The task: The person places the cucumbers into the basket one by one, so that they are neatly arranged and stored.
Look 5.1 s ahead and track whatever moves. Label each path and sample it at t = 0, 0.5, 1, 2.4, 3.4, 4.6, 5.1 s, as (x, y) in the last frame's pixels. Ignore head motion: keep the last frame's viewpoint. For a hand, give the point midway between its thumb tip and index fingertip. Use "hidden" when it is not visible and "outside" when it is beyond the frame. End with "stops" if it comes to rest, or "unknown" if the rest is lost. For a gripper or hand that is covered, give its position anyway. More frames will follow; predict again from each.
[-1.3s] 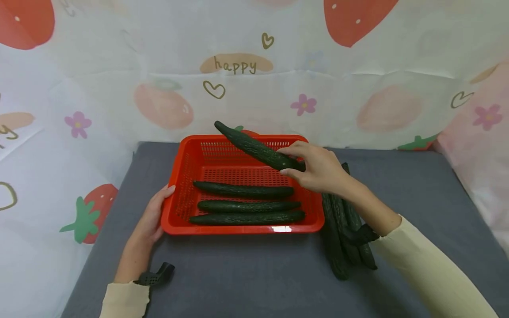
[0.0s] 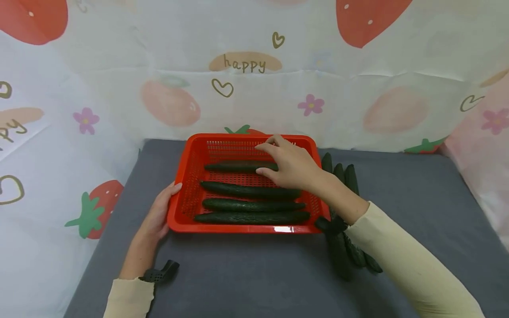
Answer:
dark green cucumber: (352, 184) (352, 184) (352, 184) (352, 184) (352, 184) (365, 222) (366, 221)
right hand: (254, 162) (273, 165) (288, 166) (329, 176) (345, 194) (351, 206) (349, 207)

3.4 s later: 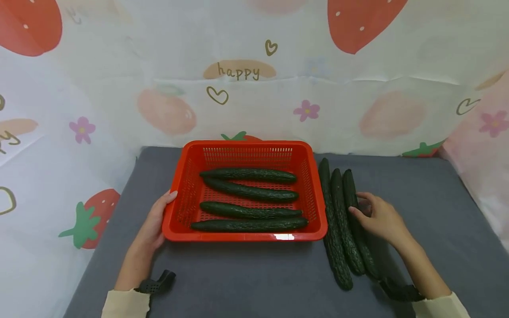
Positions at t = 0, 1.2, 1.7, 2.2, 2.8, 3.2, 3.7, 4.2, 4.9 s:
dark green cucumber: (357, 225) (362, 228) (363, 227) (366, 227) (366, 215) (362, 202) (348, 189) (331, 177) (296, 165)
right hand: (342, 199) (349, 211) (347, 212) (350, 210) (353, 202) (348, 195) (338, 186) (325, 179) (297, 170)

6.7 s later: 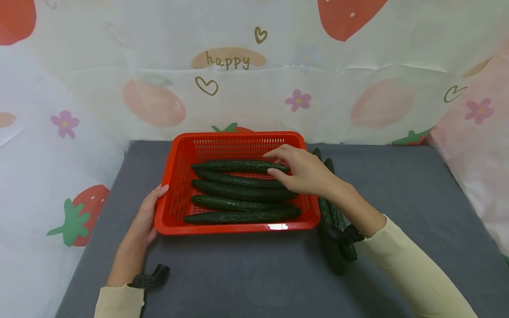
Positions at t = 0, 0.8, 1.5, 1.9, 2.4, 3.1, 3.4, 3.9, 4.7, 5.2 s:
dark green cucumber: (336, 215) (336, 215) (336, 215) (336, 215) (336, 215) (336, 215) (336, 215) (336, 215) (339, 215) (347, 213)
right hand: (264, 166) (283, 167) (300, 169) (310, 172) (320, 180) (323, 186) (323, 189) (323, 192) (327, 197) (329, 199)

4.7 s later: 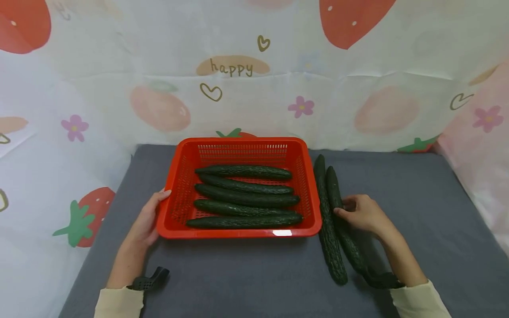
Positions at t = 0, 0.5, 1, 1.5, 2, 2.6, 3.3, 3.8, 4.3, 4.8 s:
dark green cucumber: (341, 222) (349, 220) (351, 220) (356, 215) (357, 205) (349, 193) (326, 179) (300, 169) (275, 172) (255, 184)
right hand: (330, 203) (331, 205) (334, 204) (340, 202) (341, 196) (334, 186) (318, 180) (297, 173) (277, 175) (256, 184)

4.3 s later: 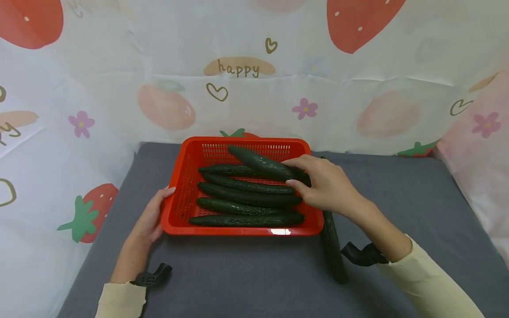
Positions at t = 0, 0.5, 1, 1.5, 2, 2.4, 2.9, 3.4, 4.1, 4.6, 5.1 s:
dark green cucumber: (278, 171) (259, 184) (248, 191) (247, 199) stops
right hand: (281, 174) (260, 183) (242, 190) (249, 182) (264, 182) (276, 177) (294, 170) (309, 172) (320, 179) (318, 191) (318, 195)

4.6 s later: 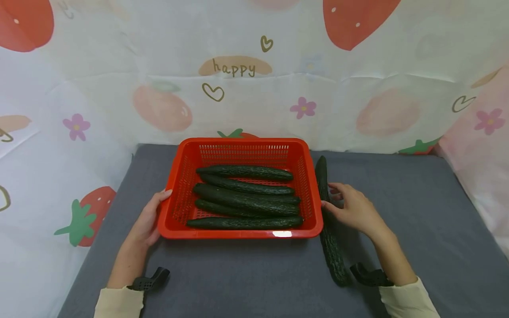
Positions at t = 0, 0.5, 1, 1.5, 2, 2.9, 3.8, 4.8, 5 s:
long dark green cucumber: (328, 223) (328, 223) (328, 223) (329, 222) (331, 222) (342, 214) (345, 191) (316, 174) (306, 173)
right hand: (317, 191) (318, 195) (318, 198) (315, 199) (319, 199) (330, 194) (332, 179) (299, 164) (288, 162)

